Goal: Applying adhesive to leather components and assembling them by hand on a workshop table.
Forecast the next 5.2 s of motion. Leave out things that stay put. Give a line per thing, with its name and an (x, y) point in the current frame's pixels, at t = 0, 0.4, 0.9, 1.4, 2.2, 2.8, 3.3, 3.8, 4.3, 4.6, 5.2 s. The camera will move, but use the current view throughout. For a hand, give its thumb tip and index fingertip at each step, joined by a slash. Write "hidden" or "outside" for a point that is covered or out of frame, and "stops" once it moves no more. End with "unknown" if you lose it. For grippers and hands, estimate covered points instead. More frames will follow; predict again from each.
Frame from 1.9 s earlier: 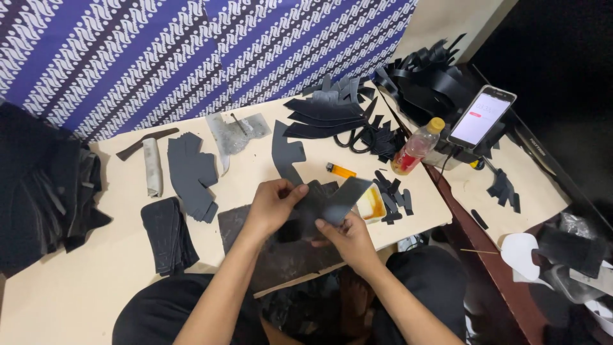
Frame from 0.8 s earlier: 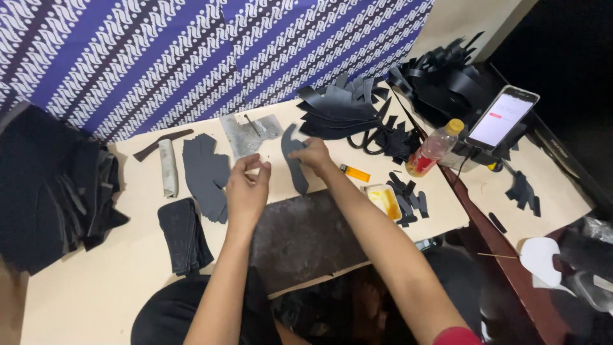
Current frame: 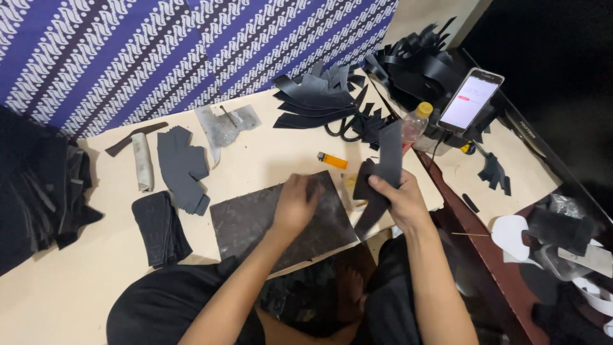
black winged leather piece: (380, 182) (370, 188) (347, 214) (323, 218) stops
small black leather strip: hidden hidden (284, 169) (295, 168) (306, 181) (306, 184) stops
left hand: (323, 187)/(315, 179) (319, 199)/(317, 197) (291, 170)/(287, 162) (299, 176)/(301, 174) (309, 193)/(305, 200) (309, 195)/(306, 204) (309, 196)/(308, 206) (307, 197)/(309, 205) (307, 196)/(307, 205) (307, 197)/(308, 206) (312, 201)/(310, 202)
right hand: (367, 179)/(371, 174) (358, 179)/(361, 181) (343, 198)/(345, 196) (328, 210)/(333, 206) (327, 216)/(335, 211) (329, 215)/(335, 213) (326, 212)/(334, 210) (323, 211)/(332, 209) (323, 209)/(333, 207) (324, 210)/(334, 208) (325, 214)/(336, 213)

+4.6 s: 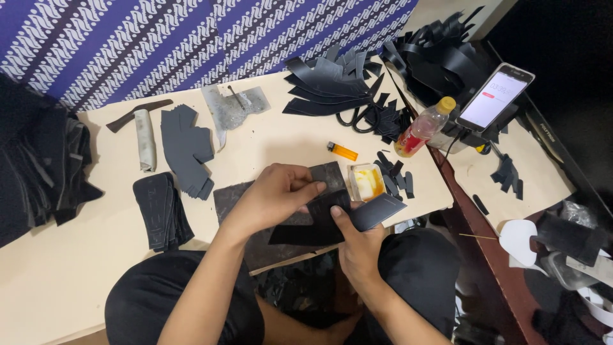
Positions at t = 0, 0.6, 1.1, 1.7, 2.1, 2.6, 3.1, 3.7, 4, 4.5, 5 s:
black winged leather piece: (331, 218) (331, 218) (332, 218) (331, 217) (333, 217) (334, 218) (339, 214) (340, 214) (341, 214) (342, 213) (349, 207)
small black leather strip: (318, 176) (320, 179) (319, 179) (318, 176) (322, 178) (321, 180) (329, 178) (331, 176) (334, 177) (335, 175) (345, 171)
left hand: (319, 191)/(318, 199) (324, 195)/(321, 196) (321, 200)/(318, 200) (321, 187)/(318, 197) (326, 195)/(318, 200) (329, 201)/(324, 190) (331, 198)/(324, 195) (332, 197)/(329, 198) (333, 198)/(329, 196) (342, 185)/(339, 190) (344, 190)/(342, 188)
right hand: (334, 205)/(346, 203) (334, 208)/(346, 207) (334, 206)/(346, 207) (334, 205)/(347, 205) (337, 207)/(349, 206) (336, 207)/(349, 206) (339, 200)/(351, 200) (340, 196)/(351, 197) (341, 200)/(352, 202) (345, 202)/(355, 201) (356, 193)/(362, 191)

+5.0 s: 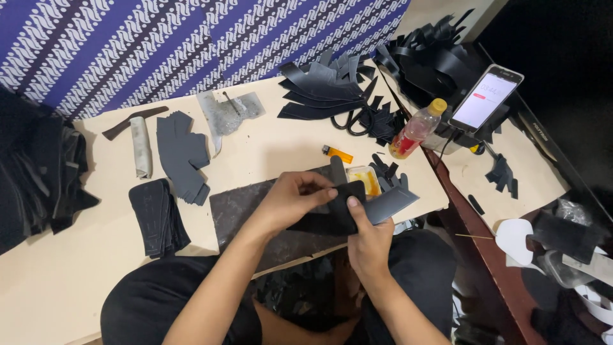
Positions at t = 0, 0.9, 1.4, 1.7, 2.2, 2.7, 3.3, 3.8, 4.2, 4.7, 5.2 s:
black winged leather piece: (344, 209) (323, 217) (325, 215) (322, 216) (321, 217) (324, 216) (327, 213) (324, 212) (323, 213) (323, 214) (318, 205)
small black leather strip: (338, 173) (328, 188) (326, 187) (326, 188) (326, 187) (328, 182) (329, 178) (330, 184) (330, 191) (327, 200) (318, 189)
left hand: (337, 192)/(336, 190) (326, 203)/(321, 198) (321, 200)/(319, 193) (324, 201)/(321, 198) (324, 197)/(320, 196) (327, 196)/(323, 195) (326, 195)/(325, 194) (321, 178)/(331, 181) (328, 187)/(325, 187) (327, 194)/(321, 196) (315, 181)/(314, 184)
right hand: (351, 195)/(356, 193) (333, 193)/(331, 190) (337, 189)/(331, 189) (332, 197)/(332, 194) (331, 200)/(332, 196) (333, 199)/(343, 174) (336, 195)/(342, 170) (337, 197)/(341, 182) (338, 192)/(339, 184) (336, 189)/(336, 184) (365, 173)/(365, 162)

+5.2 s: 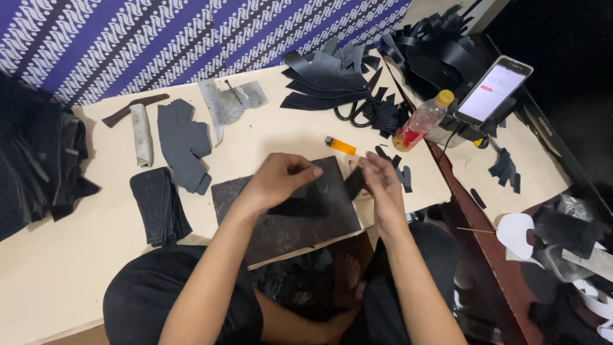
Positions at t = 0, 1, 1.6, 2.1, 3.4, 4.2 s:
black winged leather piece: (321, 197) (330, 189) (332, 189) (326, 189) stops
left hand: (318, 173)/(317, 176) (326, 167)/(324, 171) (321, 148)/(324, 164) (318, 167)/(318, 171) (328, 168)/(326, 171) (321, 168)/(320, 173)
right hand: (369, 166)/(368, 155) (331, 179)/(340, 176) (330, 177)/(339, 177) (335, 178)/(334, 180) (328, 186)/(343, 183) (327, 190)/(337, 182)

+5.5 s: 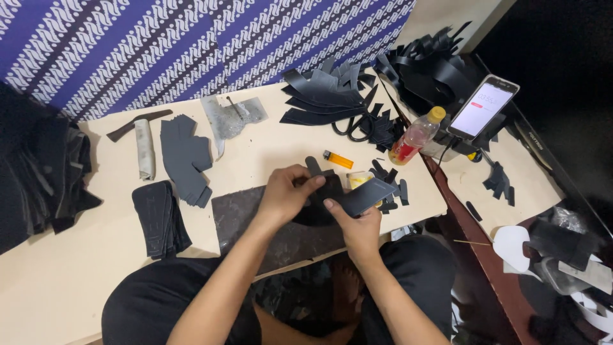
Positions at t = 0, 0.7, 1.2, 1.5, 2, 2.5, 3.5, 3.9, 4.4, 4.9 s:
black winged leather piece: (324, 201) (316, 196) (321, 99) stops
small black leather strip: hidden hidden hidden hidden hidden hidden hidden (406, 187) (398, 175) (405, 162)
left hand: (323, 180)/(314, 186) (308, 171)/(294, 169) (245, 157)/(242, 154) (195, 154)/(185, 152) (208, 149)/(159, 151) (192, 143)/(148, 136) (268, 216)/(266, 207) (274, 215)/(268, 205) (277, 212)/(271, 203) (284, 184)/(286, 174)
right hand: (322, 197)/(334, 194) (313, 205)/(318, 189) (300, 133)/(312, 124) (311, 223)/(309, 216) (322, 222)/(320, 215) (316, 231)/(315, 225) (364, 207)/(372, 184) (408, 191)/(411, 182) (390, 180)/(399, 177) (412, 171)/(408, 169)

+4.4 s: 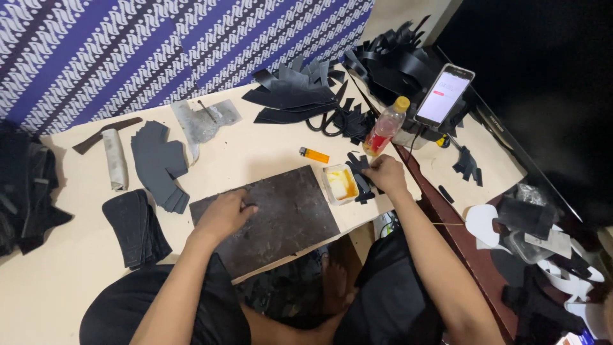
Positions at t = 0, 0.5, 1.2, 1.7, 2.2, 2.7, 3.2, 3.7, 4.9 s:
small black leather strip: (372, 165) (376, 151) hidden hidden (312, 196) hidden hidden hidden hidden
dark gray winged leather piece: (158, 165) (158, 165) (158, 165) (158, 165) (158, 165) (158, 165) (160, 160) (168, 150) (256, 192)
left hand: (253, 209)/(248, 201) (257, 181)/(259, 171) (279, 188)/(288, 180) (274, 187)/(271, 181) (310, 199)/(308, 195) (194, 146)/(204, 138) (162, 153)/(138, 157) (174, 129)/(159, 131) (283, 176)/(283, 176)
right hand: (364, 170)/(373, 167) (383, 159)/(379, 157) (342, 199)/(347, 176) (333, 196)/(340, 170) (315, 203)/(314, 187) (376, 166)/(368, 159) (350, 181)/(350, 168) (324, 198)/(333, 188) (345, 191)/(361, 203)

